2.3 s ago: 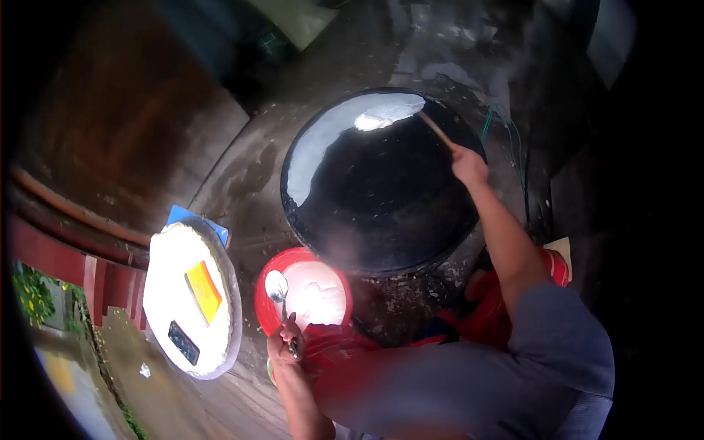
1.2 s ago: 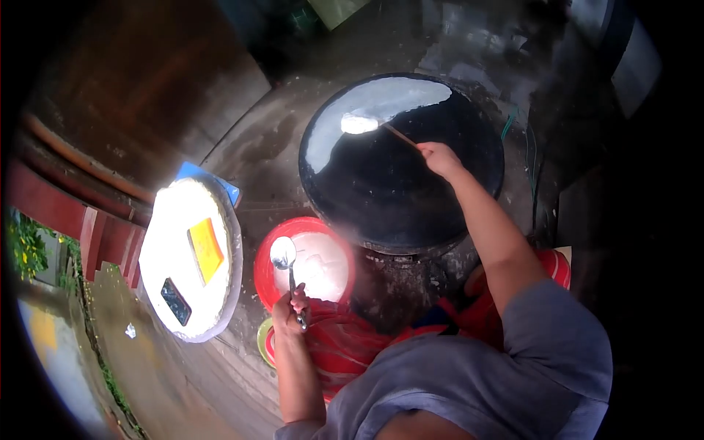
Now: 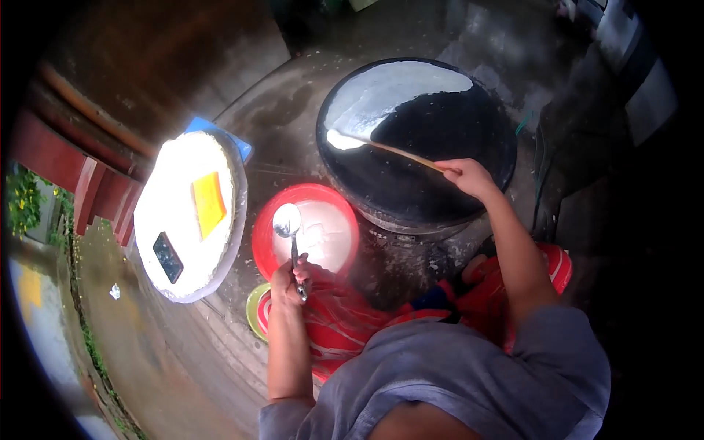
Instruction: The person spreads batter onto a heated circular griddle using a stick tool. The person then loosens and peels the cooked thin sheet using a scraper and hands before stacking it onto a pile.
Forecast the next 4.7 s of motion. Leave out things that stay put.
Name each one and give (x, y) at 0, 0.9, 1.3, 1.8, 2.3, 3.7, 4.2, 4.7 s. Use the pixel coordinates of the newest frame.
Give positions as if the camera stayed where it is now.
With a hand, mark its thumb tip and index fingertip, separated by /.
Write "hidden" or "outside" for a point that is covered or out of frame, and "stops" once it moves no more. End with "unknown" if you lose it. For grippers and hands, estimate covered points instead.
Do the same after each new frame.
long wooden spreading stick: (409, 156) (333, 180) (337, 207) (358, 213) (383, 244) (472, 219) (493, 200) (485, 202)
metal ladle: (294, 249) (289, 256) (286, 259) (288, 265) (288, 268) (295, 262) (299, 258) (300, 249)
left hand: (292, 257)/(303, 254) (288, 265)/(300, 261) (286, 269)/(298, 265) (285, 271)/(297, 267) (286, 272)/(297, 271) (295, 267)/(297, 268) (298, 263)/(300, 263) (296, 253)/(302, 253)
right hand: (446, 171)/(438, 164) (339, 202)/(339, 174) (345, 233)/(346, 201) (355, 229)/(364, 201) (376, 271)/(391, 236) (475, 250)/(474, 221) (496, 231)/(498, 209) (504, 227)/(503, 210)

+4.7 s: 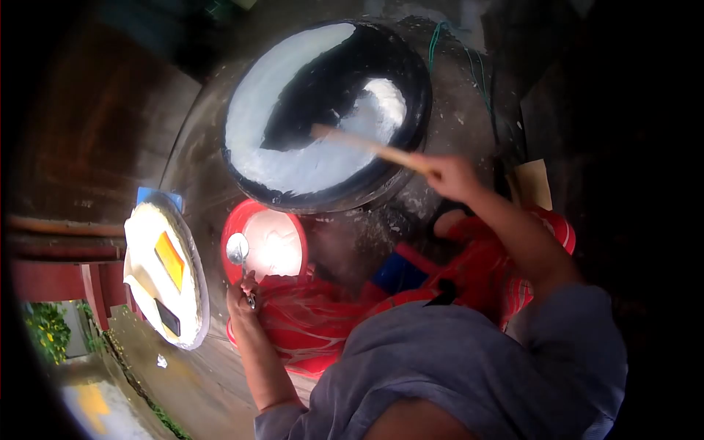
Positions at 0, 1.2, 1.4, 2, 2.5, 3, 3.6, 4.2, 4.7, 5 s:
long wooden spreading stick: (391, 154) (393, 61) (412, 47) (377, 23) (384, 55) (395, 76) (351, 78) (308, 139) (310, 143) (312, 149)
metal ladle: (244, 271) (238, 254) (237, 252) (237, 243) (237, 246) (237, 257) (236, 260) stops
left hand: (243, 276)/(246, 274) (237, 264)/(241, 260) (238, 264)/(242, 259) (237, 253)/(242, 248) (236, 258)/(242, 253) (239, 269)/(245, 264) (238, 270)/(245, 264) (237, 272)/(245, 265) stops
right hand: (429, 171)/(416, 154) (422, 71)/(408, 60) (442, 60)/(426, 48) (401, 40)/(390, 30) (399, 70)/(391, 61) (410, 88)/(402, 77) (367, 99)/(361, 94) (342, 133)/(331, 130) (344, 161)/(332, 148) (351, 167)/(336, 153)

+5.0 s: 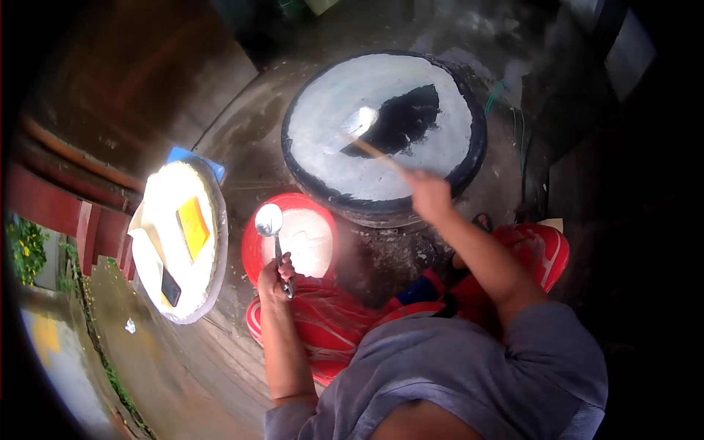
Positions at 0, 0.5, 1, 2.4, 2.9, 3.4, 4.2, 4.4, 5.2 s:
long wooden spreading stick: (387, 161) (437, 125) (462, 126) (424, 161) (400, 181) (398, 191) (474, 151) (470, 161) (436, 184)
left hand: (278, 257)/(284, 256) (278, 259)/(284, 257) (276, 257)/(283, 256) (274, 261)/(284, 258) (274, 262)/(283, 260) (275, 263)/(282, 262) (277, 265)/(282, 265) (277, 267)/(282, 268) (274, 273)/(291, 267)
right hand: (417, 186)/(408, 171) (454, 153)/(452, 142) (476, 158)/(475, 146) (439, 172)/(432, 164) (420, 207)/(411, 184) (428, 224)/(418, 201) (483, 172)/(483, 161) (488, 175)/(483, 166) (460, 202)/(454, 192)

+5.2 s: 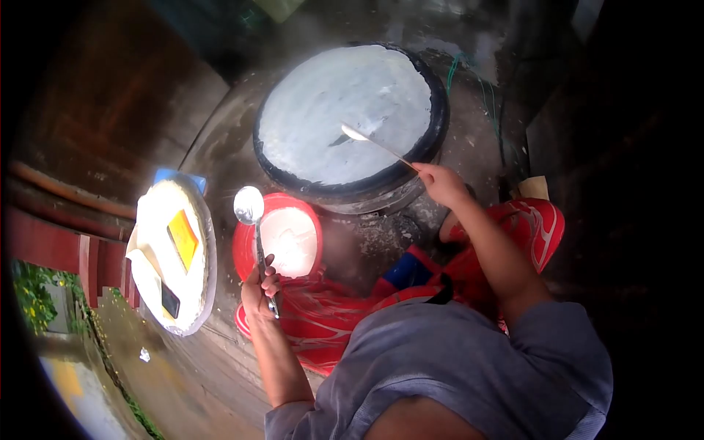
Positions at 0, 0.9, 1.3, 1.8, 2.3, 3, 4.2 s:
long wooden spreading stick: (398, 157) (384, 177) (378, 175) (336, 201) (303, 238) (398, 170) (433, 164)
metal ladle: (260, 247) (314, 188) (300, 192) (222, 231) (255, 279) (274, 254) (280, 250)
left hand: (254, 264)/(269, 256) (321, 214)/(331, 222) (295, 217)/(308, 198) (212, 264)/(226, 252) (247, 287)/(250, 289) (264, 282)/(269, 280) (282, 307)/(289, 304)
right hand: (425, 170)/(418, 162) (400, 199)/(395, 184) (390, 181)/(382, 171) (360, 210)/(353, 208) (318, 239)/(315, 238) (411, 191)/(407, 168) (447, 169)/(438, 163)

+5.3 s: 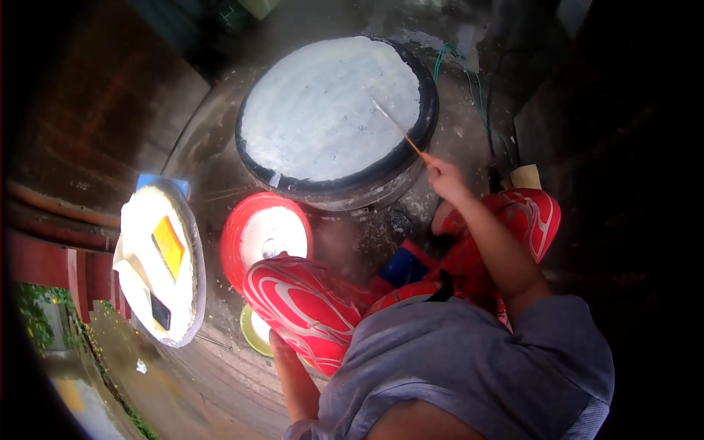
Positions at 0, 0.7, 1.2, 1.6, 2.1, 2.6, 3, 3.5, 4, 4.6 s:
long wooden spreading stick: (418, 151) (405, 165) (424, 156) (384, 155) (343, 118) (361, 126) (354, 119) (387, 140) (296, 227) (283, 230)
left hand: (280, 316)/(287, 311) (281, 318)/(288, 313) (281, 319)/(288, 313) (268, 324)/(272, 318) (267, 321)/(246, 311) unknown
right hand: (428, 167)/(424, 156) (422, 186)/(415, 168) (427, 183)/(425, 163) (389, 166)/(386, 140) (345, 124)/(341, 122) (361, 132)/(353, 125) (366, 137)/(364, 134) (389, 147)/(382, 139) (308, 239)/(299, 231) (371, 243)/(368, 239)

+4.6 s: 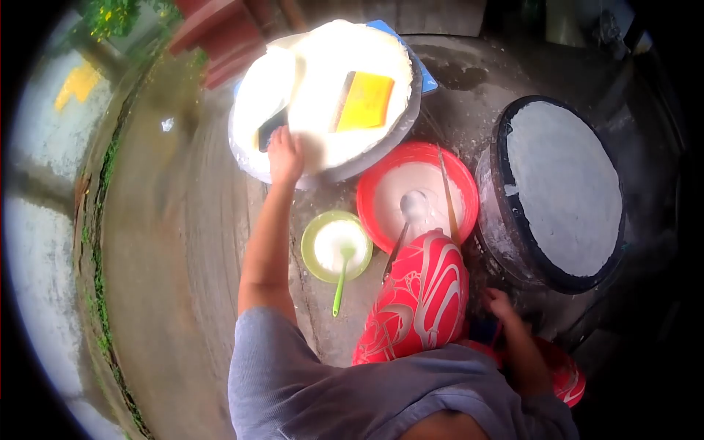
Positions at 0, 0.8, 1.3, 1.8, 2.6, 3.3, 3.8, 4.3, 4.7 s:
yellow scraper: (365, 101) (365, 101) (368, 97) (358, 72) (615, 270) (630, 201) (574, 103) (514, 176) (564, 227)
left hand: (297, 137)/(285, 127) (260, 120)/(246, 114) (380, 127)/(359, 108) (335, 95)/(336, 95) (463, 249)/(460, 215) (505, 224)/(493, 197) (508, 189)/(490, 168) (499, 221)/(479, 197) (459, 252)/(451, 226)
right hand: (482, 295)/(481, 290) (479, 309)/(479, 301) (476, 309)/(477, 302) (483, 295)/(482, 289) (621, 273)/(629, 271) (638, 205)/(645, 199) (587, 106)/(586, 91) (514, 159)/(508, 158) (583, 248)/(586, 237)

